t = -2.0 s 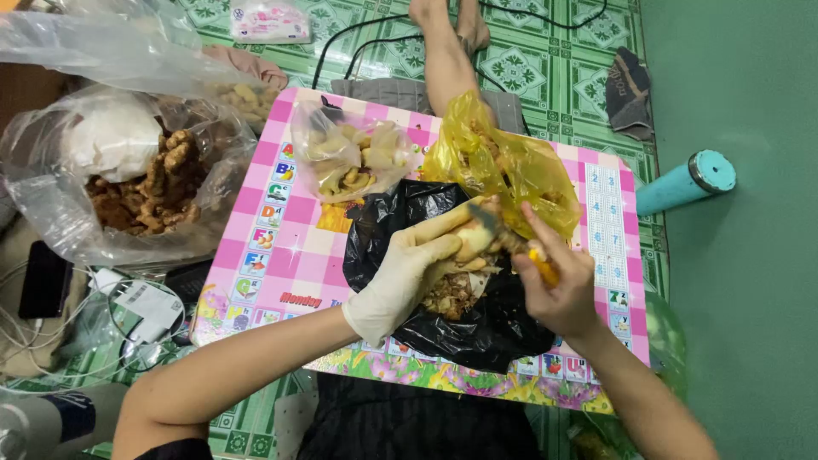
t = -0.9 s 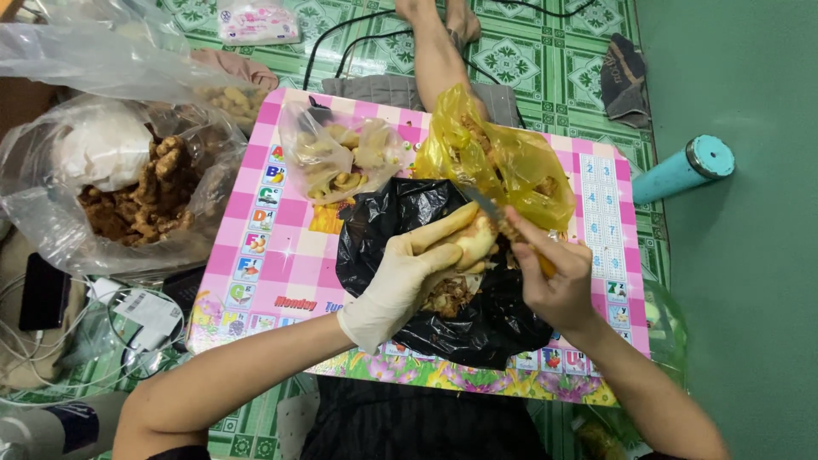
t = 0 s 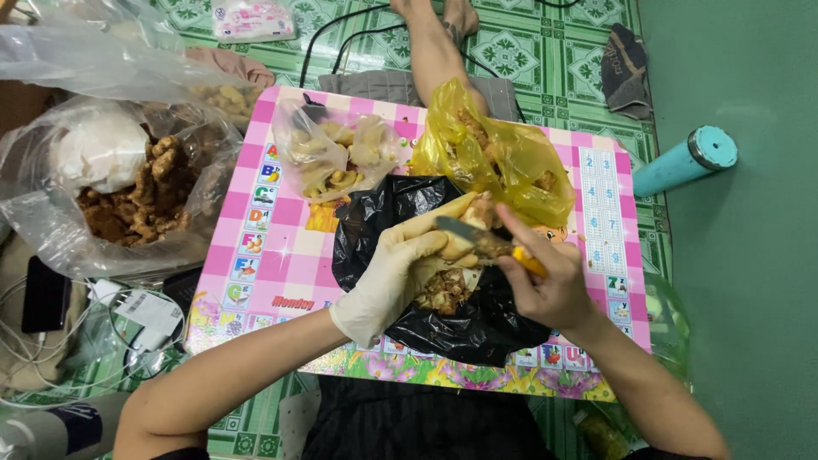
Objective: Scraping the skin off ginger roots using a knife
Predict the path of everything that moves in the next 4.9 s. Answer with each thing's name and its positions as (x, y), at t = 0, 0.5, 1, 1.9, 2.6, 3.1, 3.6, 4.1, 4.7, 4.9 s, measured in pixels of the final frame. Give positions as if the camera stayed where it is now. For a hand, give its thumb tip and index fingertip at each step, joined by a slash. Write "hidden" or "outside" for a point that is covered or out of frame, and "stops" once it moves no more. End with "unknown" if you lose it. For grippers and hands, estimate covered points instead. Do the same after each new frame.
yellow-handled knife: (492, 245) (510, 233) (495, 237) (499, 238) (519, 228) (536, 208) (520, 210) (517, 211) (510, 212) (510, 217)
partly peeled ginger root: (460, 238) (469, 237) (466, 237) (463, 233) (447, 219) (378, 113) (453, 203) (451, 208) (443, 203) (443, 208)
left hand: (449, 233)/(467, 197) (454, 244)/(470, 207) (474, 250)/(465, 212) (464, 240)/(460, 207) (438, 228)/(447, 203) (368, 124)/(344, 67) (439, 211)/(445, 164) (435, 219)/(443, 169) (430, 220)/(435, 165) (430, 228)/(438, 168)
right hand: (498, 251)/(497, 206) (521, 243)/(508, 208) (505, 249)/(493, 218) (508, 249)/(501, 207) (527, 247)/(535, 188) (548, 228)/(569, 172) (532, 225)/(549, 173) (534, 225)/(554, 175) (526, 227)/(550, 177) (523, 230)/(551, 179)

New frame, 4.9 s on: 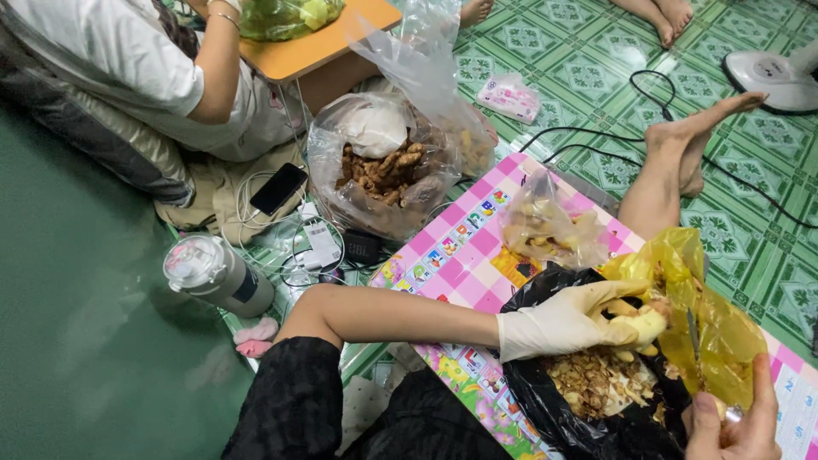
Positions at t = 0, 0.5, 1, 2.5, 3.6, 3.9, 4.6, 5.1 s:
yellow-handled knife: (700, 374) (694, 379) (693, 376) (734, 374) (686, 376) (688, 368) (692, 369) (708, 379)
partly peeled ginger root: (639, 326) (640, 328) (653, 355) (676, 356) (664, 354) (655, 356) (656, 361) (672, 354)
left hand: (621, 335)/(648, 290) (627, 334)/(651, 299) (657, 358)/(665, 334) (675, 358)/(681, 331) (668, 370)/(678, 334) (656, 379)/(663, 343) (650, 393)/(661, 347) (672, 368)/(677, 330)
right hand: (710, 395)/(775, 367) (689, 407)/(739, 355) (695, 391)/(700, 350) (736, 399)/(739, 358) (692, 394)/(709, 349) (700, 388)/(698, 349) (706, 391)/(705, 352) (710, 396)/(740, 351)

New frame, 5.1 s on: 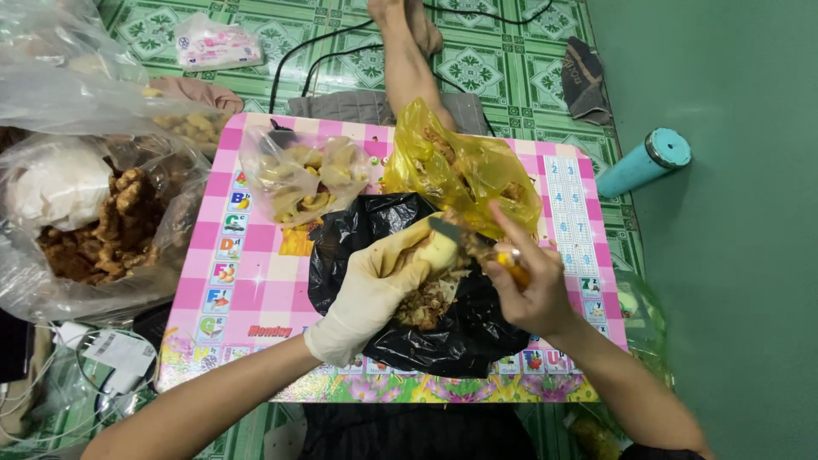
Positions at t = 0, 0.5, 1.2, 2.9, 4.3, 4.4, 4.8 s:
yellow-handled knife: (478, 247) (474, 240) (475, 236) (385, 209) (454, 243) (456, 245) (445, 253)
partly peeled ginger root: (438, 250) (441, 252) (444, 253) (443, 221) (415, 243) (415, 243) (413, 252)
left hand: (440, 267)/(435, 223) (443, 274)/(441, 230) (450, 273)/(447, 231) (428, 229)/(441, 202) (430, 262)/(422, 214) (430, 265)/(422, 214) (434, 275)/(418, 219)
right hand: (486, 260)/(487, 207) (486, 251)/(468, 218) (487, 249)/(470, 213) (416, 223)/(396, 133) (469, 252)/(453, 212) (469, 254)/(454, 215) (459, 263)/(447, 220)

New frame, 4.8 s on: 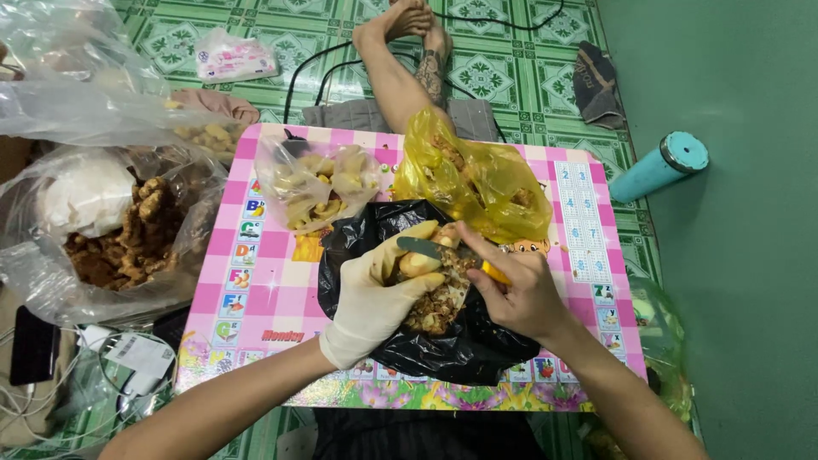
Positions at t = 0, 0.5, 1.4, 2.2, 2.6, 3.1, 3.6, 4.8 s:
yellow-handled knife: (455, 259) (470, 244) (462, 255) (463, 252) (461, 255) (458, 256) (469, 254) (475, 242)
left hand: (444, 281)/(428, 226) (440, 276)/(425, 236) (448, 278)/(430, 239) (437, 273)/(417, 225) (433, 272)/(415, 233) (432, 266)/(414, 212) (440, 266)/(422, 218) (433, 264)/(416, 230)
right hand: (469, 269)/(456, 226) (478, 256)/(462, 226) (476, 263)/(459, 223) (474, 263)/(469, 214) (471, 265)/(456, 221) (466, 265)/(449, 230) (476, 262)/(468, 219) (486, 258)/(475, 218)

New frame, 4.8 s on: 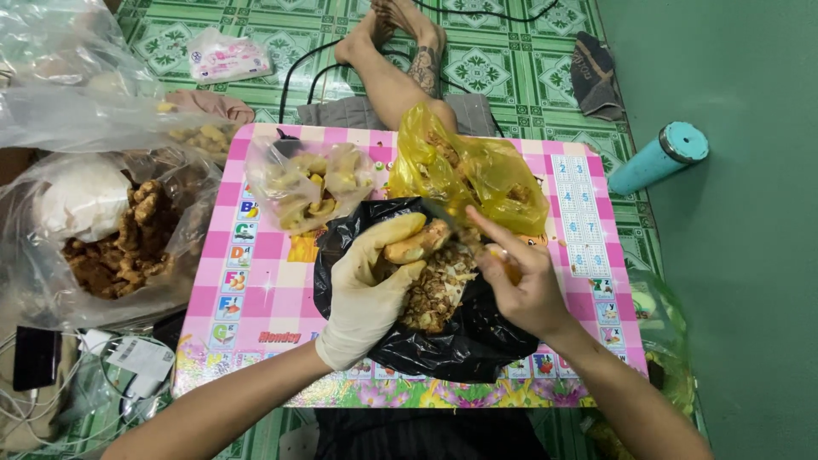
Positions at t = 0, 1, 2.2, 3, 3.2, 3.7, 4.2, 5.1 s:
yellow-handled knife: (469, 239) (456, 246) (458, 247) (452, 266) (457, 258) (452, 259) (459, 253) (447, 261)
left hand: (426, 262)/(408, 229) (430, 260)/(408, 214) (417, 248)/(418, 225) (425, 253)/(430, 220) (428, 260)/(431, 221) (426, 260)/(425, 218) (413, 245)/(422, 213) (404, 247)/(433, 224)
right hand: (480, 255)/(468, 214) (465, 259)/(453, 214) (467, 260)/(462, 213) (464, 274)/(445, 240) (470, 267)/(453, 242) (463, 270)/(444, 243) (472, 264)/(458, 227) (461, 269)/(438, 237)

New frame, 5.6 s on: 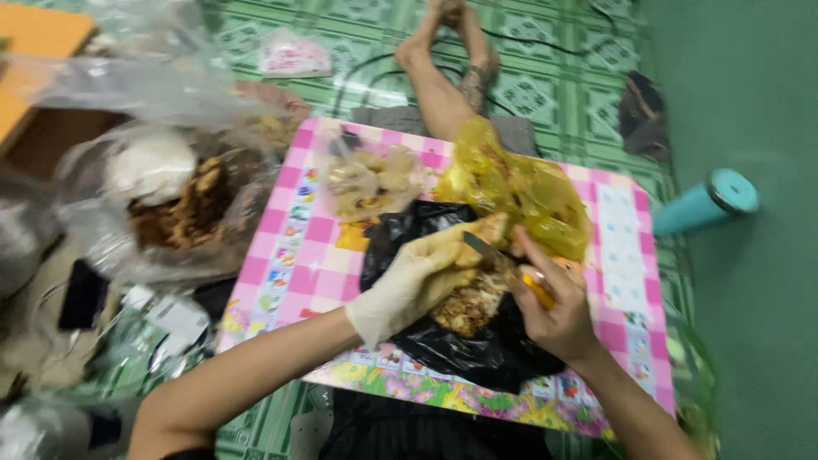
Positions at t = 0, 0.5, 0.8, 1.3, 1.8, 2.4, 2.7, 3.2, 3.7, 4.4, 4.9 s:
yellow-handled knife: (506, 267) (495, 268) (505, 262) (504, 257) (499, 265) (490, 267) (482, 277) (480, 271) stops
partly peeled ginger root: (476, 243) (472, 252) (475, 255) (476, 255) (468, 256) (463, 258) (457, 263) (462, 253) (462, 250) stops
left hand: (458, 243)/(479, 222) (453, 251)/(477, 236) (458, 252)/(480, 239) (461, 251)/(480, 241) (452, 247)/(475, 242) (442, 260)/(475, 243) (438, 263)/(469, 243) (441, 259)/(471, 232) (436, 256)/(469, 222) (444, 243)/(475, 225) (452, 250)/(472, 216)
right hand: (517, 282)/(516, 235) (507, 284)/(505, 236) (516, 276)/(518, 228) (513, 273)/(520, 223) (509, 278)/(510, 233) (502, 286)/(498, 241) (496, 292)/(490, 239) (489, 287)/(487, 233) (488, 279)/(475, 245) (494, 275)/(476, 246) (488, 283)/(482, 241)

